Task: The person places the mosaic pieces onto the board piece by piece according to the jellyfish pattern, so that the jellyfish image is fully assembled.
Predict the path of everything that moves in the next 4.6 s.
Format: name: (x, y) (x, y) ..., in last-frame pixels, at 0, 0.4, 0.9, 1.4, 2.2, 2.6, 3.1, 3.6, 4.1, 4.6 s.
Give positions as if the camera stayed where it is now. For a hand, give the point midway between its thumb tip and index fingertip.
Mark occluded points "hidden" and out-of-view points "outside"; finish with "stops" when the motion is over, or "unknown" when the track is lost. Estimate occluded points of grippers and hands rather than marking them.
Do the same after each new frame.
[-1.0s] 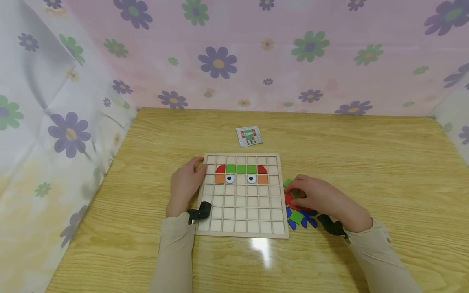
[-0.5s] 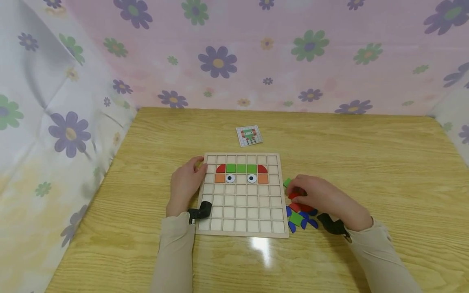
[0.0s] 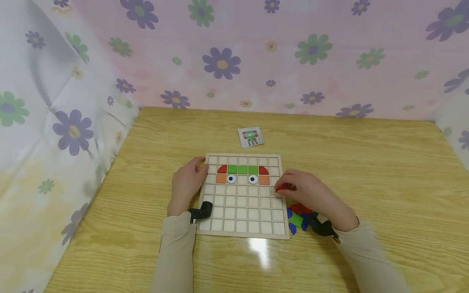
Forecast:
red quarter-circle tile: (281, 188) (258, 182) (226, 184) (218, 186) stops
right hand: (281, 193) (259, 184) (228, 186) (222, 190) (220, 190) (220, 188) (224, 185) (223, 191) (225, 192) (231, 182)

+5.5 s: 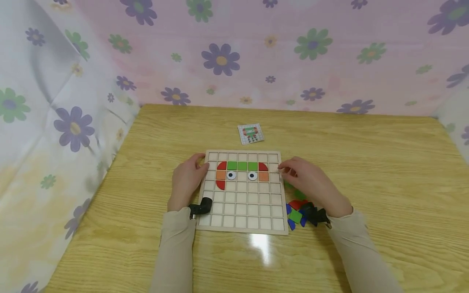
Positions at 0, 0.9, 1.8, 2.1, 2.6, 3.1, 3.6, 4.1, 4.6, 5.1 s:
green square tile: (289, 186) (290, 179) (266, 176) (249, 180) (234, 182) (230, 185) stops
right hand: (284, 175) (294, 180) (268, 175) (253, 178) (239, 181) (235, 185) (236, 183) (250, 183) (275, 188) (301, 197)

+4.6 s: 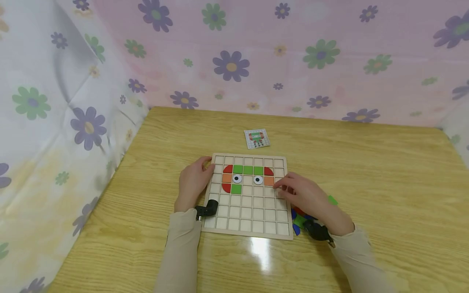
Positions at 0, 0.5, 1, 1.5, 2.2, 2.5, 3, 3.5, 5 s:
green square tile: (304, 200) (304, 200) (301, 195) (298, 192) (274, 187) (262, 187) (251, 187) (247, 190) (248, 190)
right hand: (281, 192) (306, 202) (304, 198) (298, 192) (275, 187) (264, 185) (252, 183) (251, 189) (294, 184)

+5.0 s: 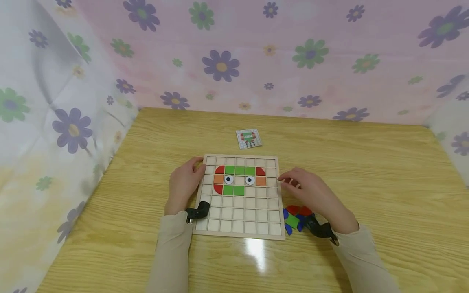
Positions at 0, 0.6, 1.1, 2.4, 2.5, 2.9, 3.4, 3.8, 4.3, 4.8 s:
green square tile: hidden hidden (322, 201) (284, 185) (279, 187) (257, 187) (251, 191) stops
right hand: (285, 184) (309, 188) (324, 200) (287, 185) (281, 185) (260, 184) (255, 189) (255, 192) (266, 182) (290, 184)

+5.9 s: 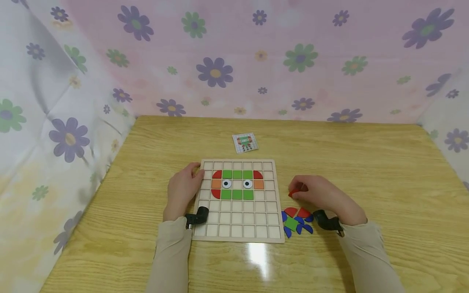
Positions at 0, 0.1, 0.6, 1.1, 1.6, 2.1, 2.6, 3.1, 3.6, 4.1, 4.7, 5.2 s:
red quarter-circle tile: (292, 194) (292, 192) (289, 189) (269, 195) (257, 194) stops
right hand: (296, 194) (293, 192) (289, 189) (271, 192) (262, 192) (261, 193) (261, 191) (273, 187) (283, 197) (292, 216) (293, 222) (297, 220)

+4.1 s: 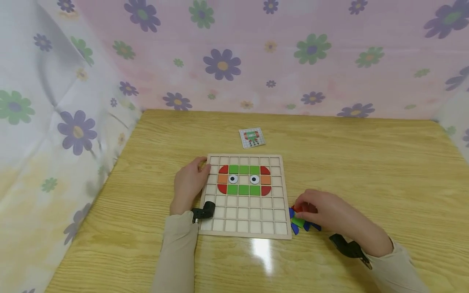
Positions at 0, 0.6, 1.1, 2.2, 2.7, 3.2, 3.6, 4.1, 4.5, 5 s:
green square tile: (298, 221) (299, 217) (302, 214) (264, 198) (246, 198) (244, 201) stops
right hand: (300, 213) (301, 220) (305, 217) (266, 196) (249, 196) (248, 200) (259, 190) (279, 186) (289, 192) (299, 202)

